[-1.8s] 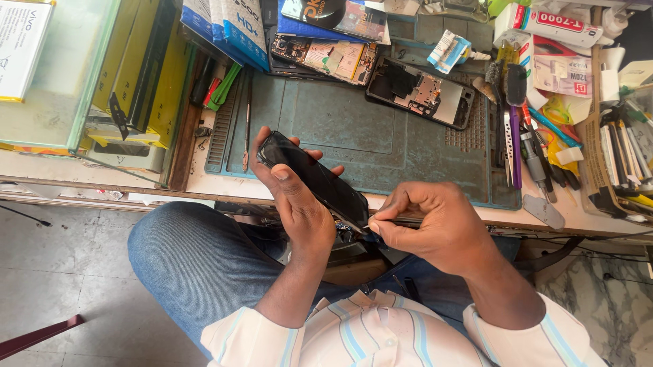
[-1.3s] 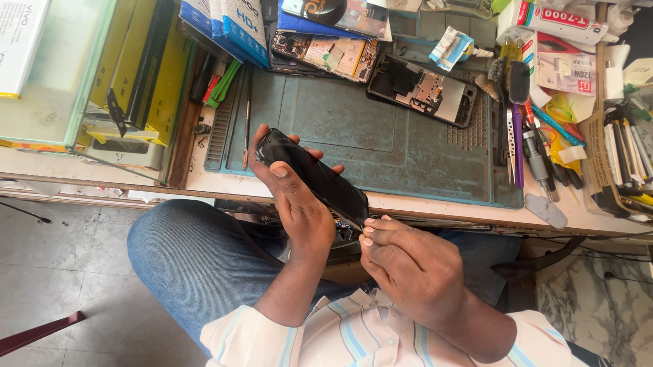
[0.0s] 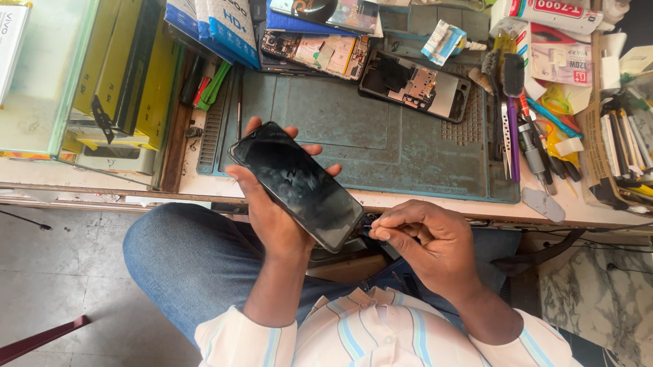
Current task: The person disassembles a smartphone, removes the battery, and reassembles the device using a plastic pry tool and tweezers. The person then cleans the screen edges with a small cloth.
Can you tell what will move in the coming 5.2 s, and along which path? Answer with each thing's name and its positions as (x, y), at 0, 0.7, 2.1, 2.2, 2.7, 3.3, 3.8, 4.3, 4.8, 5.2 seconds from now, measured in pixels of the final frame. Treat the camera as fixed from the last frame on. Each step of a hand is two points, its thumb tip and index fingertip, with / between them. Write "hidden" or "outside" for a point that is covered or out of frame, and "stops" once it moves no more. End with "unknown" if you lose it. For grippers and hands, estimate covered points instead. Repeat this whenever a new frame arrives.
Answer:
black smartphone: (297, 187) (302, 191) (314, 195) (316, 198) (319, 197) (316, 191) stops
small silver scalpel blade: (367, 226) (366, 229) (363, 230) (363, 229) (360, 240) (361, 231) (371, 234) (364, 240) (361, 241) (359, 243)
left hand: (228, 170)/(258, 120) (232, 160)/(281, 113) (255, 177)/(301, 124) (260, 182)/(304, 126) (263, 161)/(312, 123) (257, 156)/(301, 115) (251, 158)/(293, 117) (246, 157)/(288, 121) stops
right hand: (387, 234)/(386, 223) (378, 234)/(379, 224) (372, 236)/(370, 234) (373, 236)/(371, 231) (370, 240)/(367, 243) (378, 238)/(368, 236) (384, 237)/(374, 230) (378, 242)/(373, 230) (369, 247)/(373, 236) (367, 248)/(369, 240)

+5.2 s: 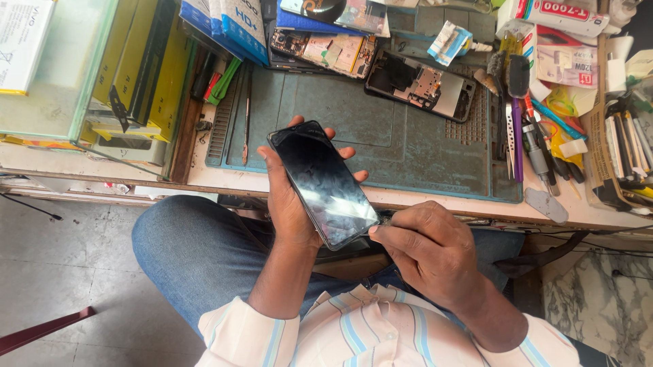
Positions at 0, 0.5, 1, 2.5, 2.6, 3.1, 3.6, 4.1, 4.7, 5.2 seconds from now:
black smartphone: (323, 185) (322, 185) (324, 181) (350, 211) (359, 212) (368, 216) (353, 211) (354, 212) (356, 216) (354, 218)
small silver scalpel blade: (366, 234) (361, 236) (371, 233) (421, 153) (425, 152) (430, 150) stops
left hand: (259, 149)/(300, 118) (263, 149)/(300, 118) (261, 151)/(296, 118) (308, 168)/(360, 133) (317, 171)/(368, 137) (342, 181)/(380, 150) (326, 171)/(361, 142) (326, 171)/(362, 142) (320, 173)/(361, 142) (316, 175)/(360, 144)
right hand: (374, 241)/(376, 233) (375, 247)/(371, 237) (367, 237)/(378, 239) (421, 166)/(425, 152) (420, 173)/(424, 158) (557, 151)/(562, 140) (575, 154)/(581, 142) (581, 141)/(584, 128) (537, 228)/(547, 197) (474, 183)/(478, 169)

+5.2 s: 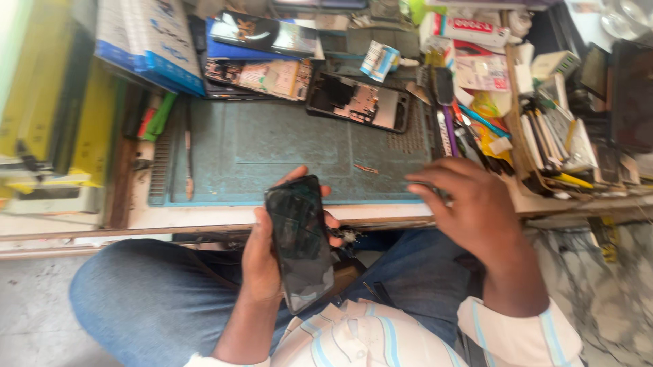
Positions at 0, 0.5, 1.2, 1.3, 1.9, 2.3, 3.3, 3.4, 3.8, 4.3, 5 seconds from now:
black smartphone: (301, 244) (298, 249) (306, 259) (306, 269) (311, 284) (315, 288) (314, 289) (313, 290) (312, 291) (316, 292) (311, 299)
small silver scalpel blade: (366, 169) hidden hidden hidden (343, 222) (336, 231) (326, 231) (324, 232) (322, 233) (321, 237) (290, 242)
left hand: (254, 207)/(299, 169) (251, 212)/(298, 174) (262, 221)/(310, 185) (263, 225)/(315, 193) (265, 241)/(333, 218) (269, 247)/(336, 224) (270, 244)/(336, 226) (270, 245)/(335, 226) (269, 246)/(336, 228) (271, 247)/(343, 248) (279, 248)/(341, 264)
right hand: (411, 191)/(413, 177) (365, 179)/(371, 174) (369, 186)/(373, 179) (371, 182)/(374, 167) (358, 229)/(349, 217) (353, 239)/(347, 227) (342, 240)/(341, 227) (342, 241)/(340, 228) (341, 240)/(339, 229) (343, 243)/(337, 232) (309, 242)/(304, 234)

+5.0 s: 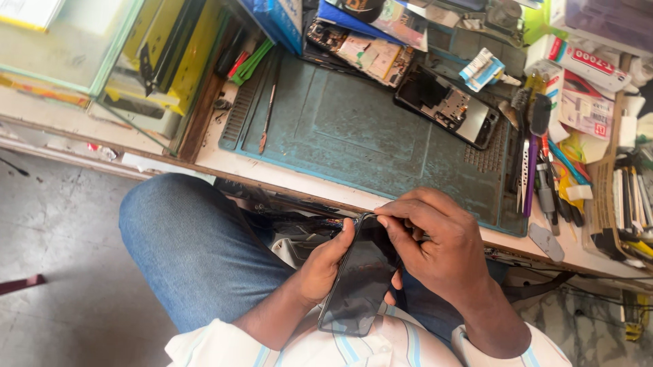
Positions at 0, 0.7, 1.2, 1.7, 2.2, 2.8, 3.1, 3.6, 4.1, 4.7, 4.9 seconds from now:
black smartphone: (360, 275) (358, 276) (359, 276) (366, 284) (376, 292) (374, 282) (372, 283) (365, 274) (353, 265) (337, 252) (341, 252)
small silver scalpel blade: (373, 213) (375, 214) (375, 214) (385, 222) (397, 237) (402, 224) (396, 219) (364, 146) (310, 92) hidden hidden
black cutter blade: (146, 69) (146, 69) (146, 69) (146, 69) (146, 69) (146, 69) (146, 69) (146, 69) (146, 69) (146, 69) (168, 69)
left hand: (343, 216)/(397, 252) (347, 218)/(398, 251) (348, 216)/(397, 250) (360, 225)/(405, 263) (378, 235)/(420, 274) (371, 227)/(418, 264) (369, 227)/(414, 264) (350, 216)/(406, 217) (322, 208)/(382, 196) (297, 202)/(364, 207) (301, 201)/(367, 208)
right hand: (384, 220)/(383, 210) (385, 222)/(384, 211) (385, 219)/(385, 208) (410, 230)/(393, 216) (416, 238)/(401, 228) (424, 226)/(406, 219) (421, 226)/(404, 213) (367, 153)/(363, 144) (305, 98)/(301, 93) (154, 73)/(167, 57) (165, 67)/(175, 58)

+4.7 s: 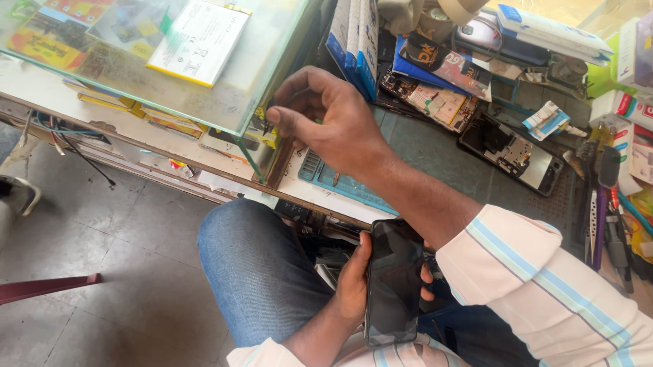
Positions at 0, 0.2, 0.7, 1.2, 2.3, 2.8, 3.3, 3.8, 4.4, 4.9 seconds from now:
black smartphone: (394, 282) (396, 282) (414, 296) (430, 312) (430, 319) (438, 328) (441, 333) (443, 336) (441, 338) (435, 337)
black cutter blade: (267, 114) (272, 113) hidden hidden (460, 259) (466, 273) (475, 281) (479, 287) (478, 288) (470, 287)
left hand: (358, 231)/(420, 242) (361, 231)/(423, 243) (388, 239)/(449, 264) (423, 254)/(470, 292) (436, 262)/(472, 307) (450, 271)/(477, 321) (455, 276)/(480, 326) (461, 283)/(484, 330) (462, 289)/(483, 321) (450, 291)/(481, 315)
right hand: (270, 118)/(278, 105) (275, 113)/(281, 106) (372, 146)/(378, 135) (475, 257)/(470, 245) (479, 272)/(470, 257) (492, 280)/(475, 268) (498, 277)/(480, 273) (510, 280)/(486, 281) (505, 284)/(488, 282) (494, 281)/(480, 278)

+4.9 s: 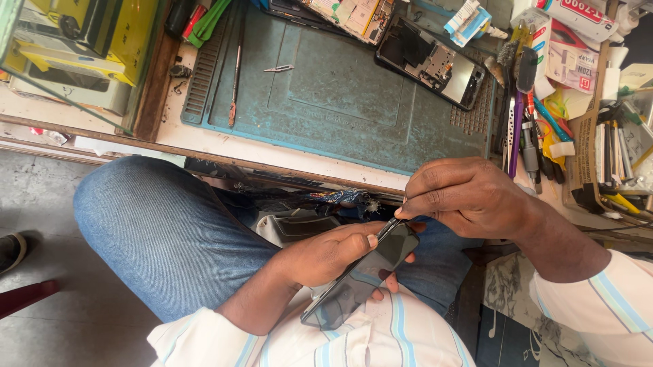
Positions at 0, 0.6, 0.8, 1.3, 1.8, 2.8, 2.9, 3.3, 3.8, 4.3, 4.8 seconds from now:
black smartphone: (361, 277) (332, 284) (320, 284) (312, 287) (306, 286) (289, 278) (294, 274) (314, 251) (323, 254) (336, 265) (329, 291)
black cutter blade: (392, 222) (362, 221) (345, 216) (320, 219) (329, 198) (65, 9) hidden hidden hidden hidden (61, 9)
flat grey pry tool: (531, 195) (531, 195) (531, 195) (531, 195) (531, 195) (531, 195) (531, 195) (531, 195) (531, 195) (529, 198) (413, 198)
left hand: (373, 230)/(408, 246) (343, 265)/(392, 230) (321, 263)/(379, 227) (310, 270)/(363, 234) (305, 277)/(355, 229) (279, 266)/(310, 215) (279, 265)/(314, 215) (271, 249)/(318, 205) (291, 246)/(339, 202) (331, 251)/(360, 207) (331, 278)/(379, 230)
right hand: (418, 212)/(402, 212) (386, 208)/(368, 214) (367, 203)/(347, 209) (345, 204)/(317, 214) (350, 195)/(329, 195) (86, 8)/outside (86, 2)/outside (255, 70)/(252, 57) (590, 102)/(599, 90) (538, 220)/(545, 195) (426, 206)/(428, 194)

